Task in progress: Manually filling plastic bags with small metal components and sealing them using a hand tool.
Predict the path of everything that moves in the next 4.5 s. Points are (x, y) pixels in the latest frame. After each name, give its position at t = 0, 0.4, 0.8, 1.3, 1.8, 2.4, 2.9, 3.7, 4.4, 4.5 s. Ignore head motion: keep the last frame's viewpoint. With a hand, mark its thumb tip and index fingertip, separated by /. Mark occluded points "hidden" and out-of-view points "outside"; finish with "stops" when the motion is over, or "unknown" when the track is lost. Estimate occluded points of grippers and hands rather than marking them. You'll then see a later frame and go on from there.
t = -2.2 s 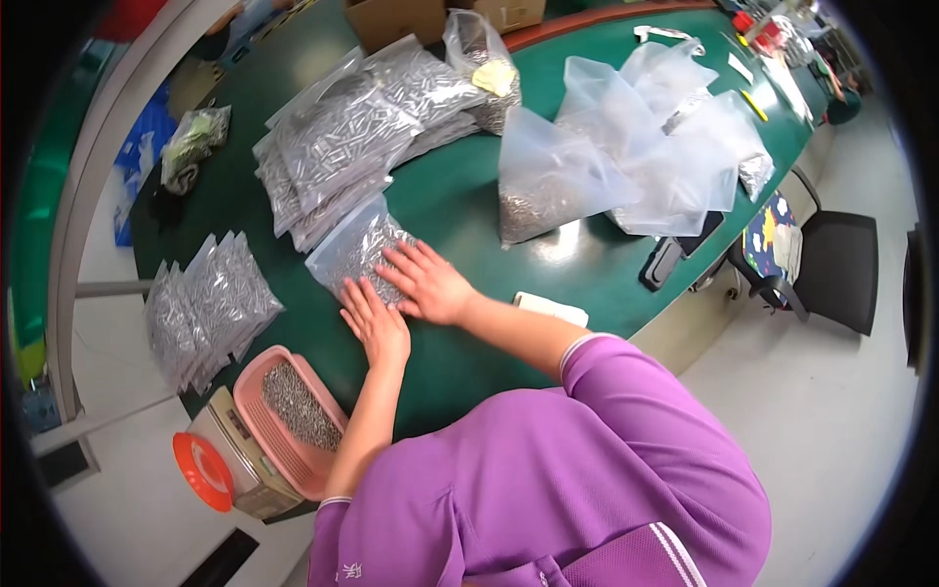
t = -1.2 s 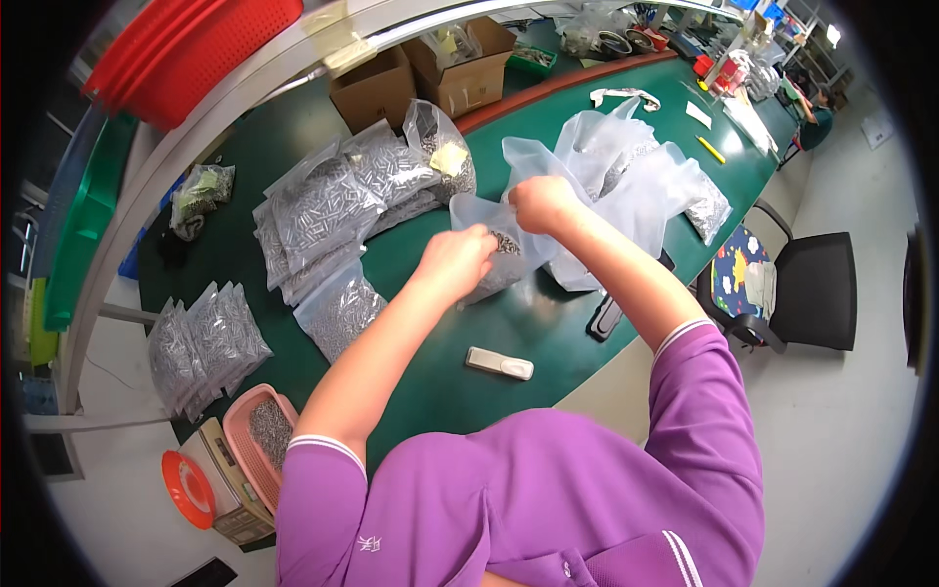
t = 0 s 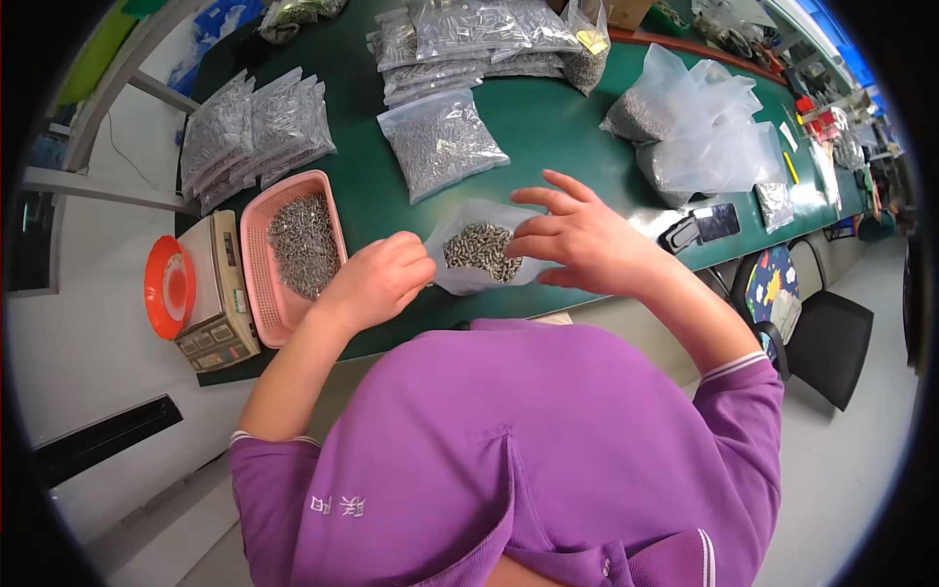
clear plastic bag of metal pins: (483, 249) (486, 255) (483, 261) (486, 264) (487, 276) (494, 291) (497, 303) (492, 297) (490, 291) (489, 289)
left hand: (426, 282)/(420, 275) (436, 291)/(412, 288) (434, 294)/(410, 292) (453, 281)/(456, 264) (452, 294)/(438, 304) (436, 290)/(442, 303) (433, 286)/(441, 297) (428, 294)/(429, 286) stops
right hand: (550, 261)/(524, 232) (556, 254)/(545, 229) (542, 254)/(533, 239) (542, 259)/(528, 235) (538, 276)/(523, 265) (534, 253)/(536, 264) (532, 250)/(530, 262) (531, 249)/(523, 247) (537, 245)/(535, 236) (541, 246)/(541, 239)

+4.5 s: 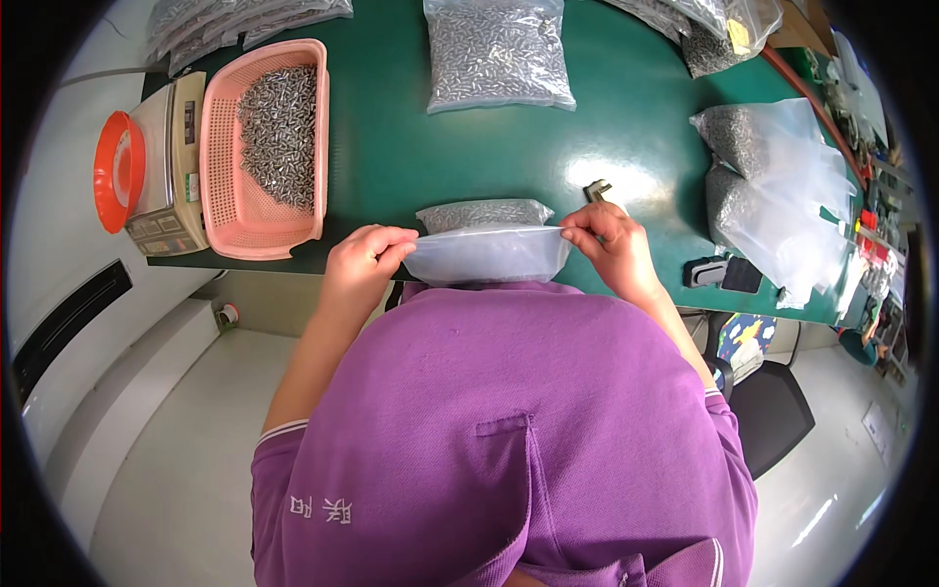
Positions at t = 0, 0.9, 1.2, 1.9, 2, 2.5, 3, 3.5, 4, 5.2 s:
left hand: (409, 245)/(409, 232) (409, 231)/(407, 231) (431, 238)/(433, 218) (502, 234)/(489, 224) (503, 235)/(490, 225) (499, 236)/(485, 233) (408, 233)/(407, 205) (409, 237)/(410, 218) (407, 229)/(404, 223) (400, 229)/(410, 224)
right hand: (567, 233)/(571, 226) (557, 212)/(552, 207) (561, 221)/(553, 208) (527, 228)/(521, 215) (521, 229)/(517, 217) (544, 220)/(542, 218) (552, 217)/(550, 213) (567, 230)/(567, 211) (566, 220)/(568, 213) (560, 226)/(560, 220)

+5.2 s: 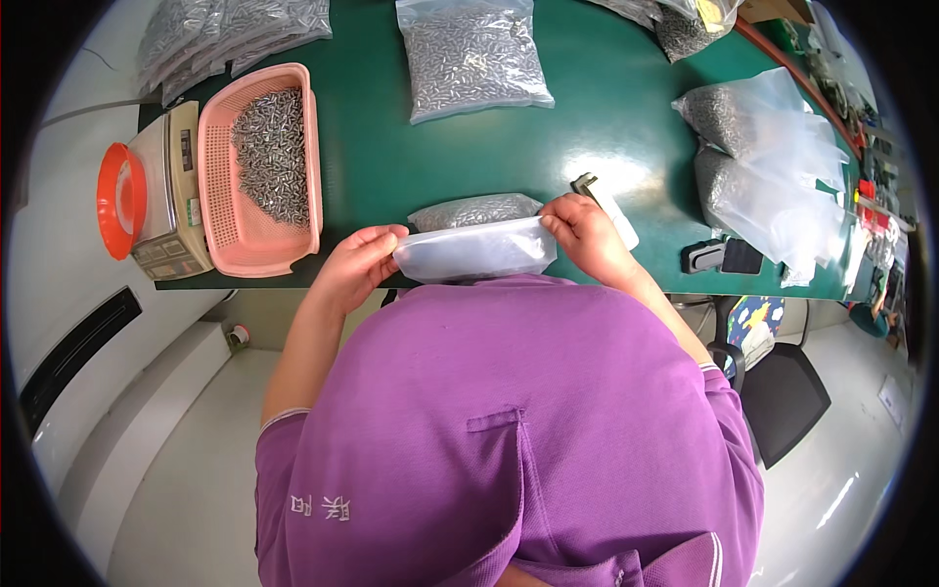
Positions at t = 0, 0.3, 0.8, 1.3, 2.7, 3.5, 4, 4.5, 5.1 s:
clear plastic bag of metal pins: (475, 238) (476, 237) (477, 236) (477, 235) (490, 240) (487, 245) (486, 247) (491, 250) (484, 253)
cream stapler: (607, 207) (607, 207) (607, 207) (607, 207) (596, 199) (564, 169) (562, 175) (540, 171) (525, 171)
left hand: (393, 238)/(403, 232) (397, 253)/(407, 234) (403, 254)/(418, 248) (410, 239)/(409, 241) (488, 239)/(507, 235) (502, 235)/(515, 228) (502, 236)/(515, 228) (503, 231)/(514, 202) (500, 228)/(506, 174)
right hand: (548, 221)/(547, 215) (546, 219)/(547, 217) (556, 231)/(555, 239) (551, 221)/(544, 226) (593, 219)/(618, 200) (547, 165)/(571, 165) (547, 169)/(562, 170) (531, 170)/(545, 164) (508, 171)/(529, 170)

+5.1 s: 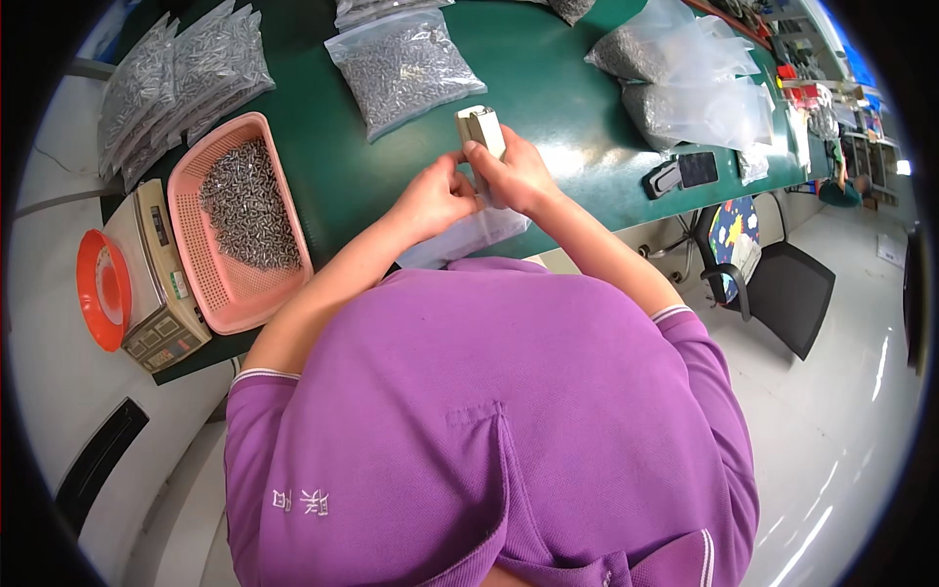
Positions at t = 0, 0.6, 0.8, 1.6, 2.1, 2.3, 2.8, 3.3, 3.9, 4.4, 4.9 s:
clear plastic bag of metal pins: (469, 235) (468, 233) (466, 234) (474, 220) (475, 213) (476, 217) (461, 217) (469, 221) (440, 157) (434, 178) (439, 184)
cream stapler: (483, 144) (439, 158) (434, 159) (395, 171) (391, 178) (391, 183) (570, 155) (578, 155) stops
left hand: (477, 204)/(466, 160) (440, 218)/(425, 160) (440, 220)/(418, 156) (403, 233)/(394, 217) (406, 233)/(392, 222) (403, 233)/(389, 223) (411, 237)/(405, 234) (413, 279)/(408, 271) (418, 159)/(404, 172) (419, 194)/(399, 189) (413, 197)/(412, 193)
right hand: (468, 148)/(485, 148) (425, 169)/(456, 167) (421, 167)/(451, 169) (382, 178)/(411, 172) (373, 182)/(400, 177) (373, 179)/(394, 179) (561, 158)/(575, 139) (542, 252)/(543, 241) (483, 152)/(498, 152) (462, 171)/(469, 158) (471, 181)/(473, 170)

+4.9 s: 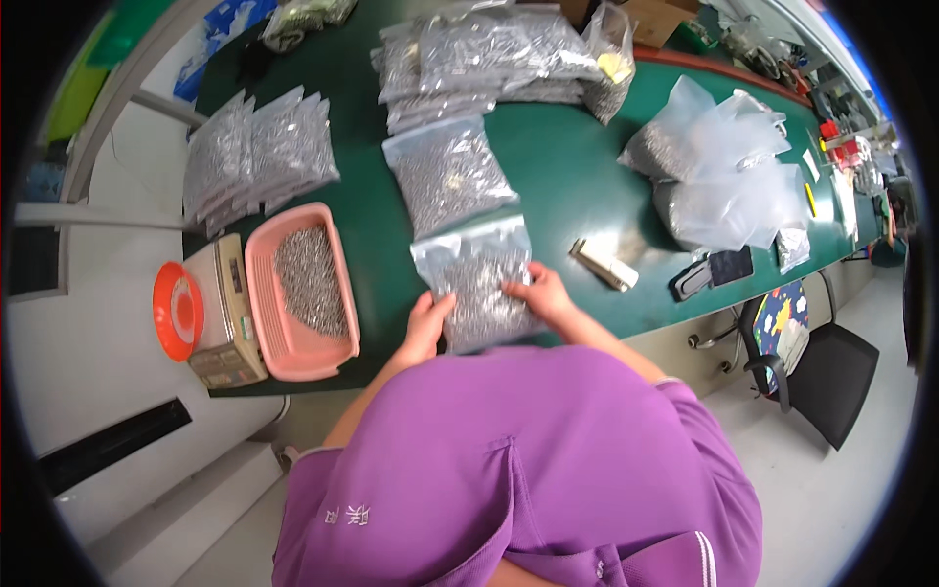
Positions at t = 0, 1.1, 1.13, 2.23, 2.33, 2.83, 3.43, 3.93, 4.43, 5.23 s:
clear plastic bag of metal pins: (477, 283) (538, 151) (539, 150) (543, 147) (543, 147) (543, 147) (529, 148) (535, 151) (544, 162) (537, 129)
left hand: (452, 294)/(453, 288) (460, 213)/(457, 177) (460, 209)/(453, 173) (478, 205)/(447, 168) (476, 205)/(445, 168) (467, 204)/(450, 168) (519, 161)/(482, 154) (516, 157)/(507, 156) (526, 153)/(517, 150) (542, 179)/(525, 144)
right hand: (503, 284)/(507, 272) (506, 219)/(505, 175) (498, 212)/(500, 169) (506, 184)/(505, 141) (505, 191)/(509, 149) (639, 263)/(632, 248) (544, 166)/(575, 152) (557, 154)/(554, 147) (558, 151)/(553, 148) (547, 161)/(538, 132)

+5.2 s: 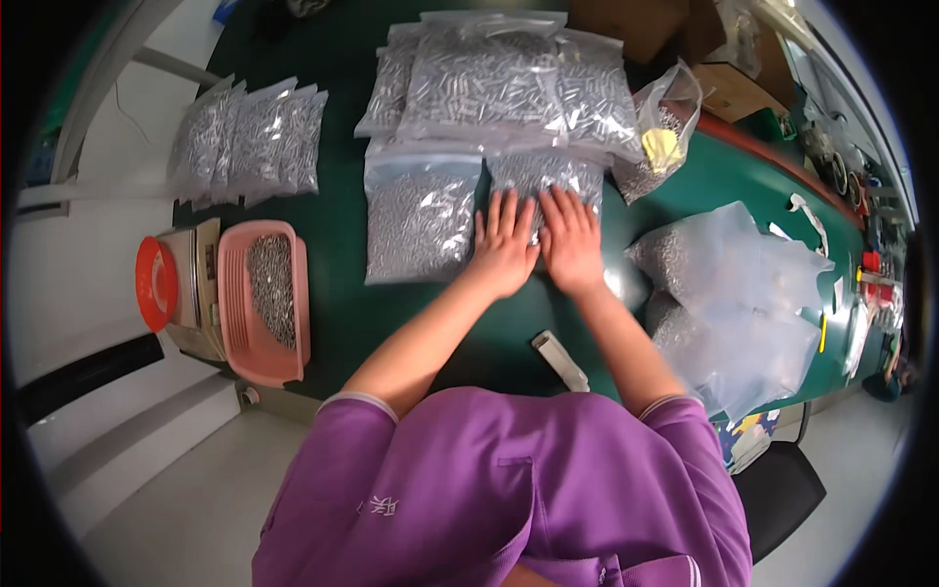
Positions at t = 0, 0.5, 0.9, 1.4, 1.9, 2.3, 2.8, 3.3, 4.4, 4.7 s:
open clear bag of metal pins: (701, 346) (701, 346) (701, 346) (701, 346) (701, 346) (701, 346) (696, 352) (681, 353) (408, 392) (408, 402)
left hand: (535, 246)/(529, 201) (492, 269)/(494, 236) (418, 246)/(407, 210) (432, 263)/(416, 224) (441, 248)/(432, 204) (651, 331)/(666, 311) (715, 326)/(723, 314) (682, 308)/(682, 306) (361, 379)/(370, 352) (377, 434)/(383, 417)
right hand: (546, 229)/(547, 193) (535, 260)/(531, 225) (436, 234)/(424, 197) (435, 268)/(428, 217) (586, 397)/(589, 376) (702, 415)/(716, 387) (676, 407)/(686, 407) (693, 404)/(700, 408) (478, 434)/(448, 423) (464, 434)/(456, 428)

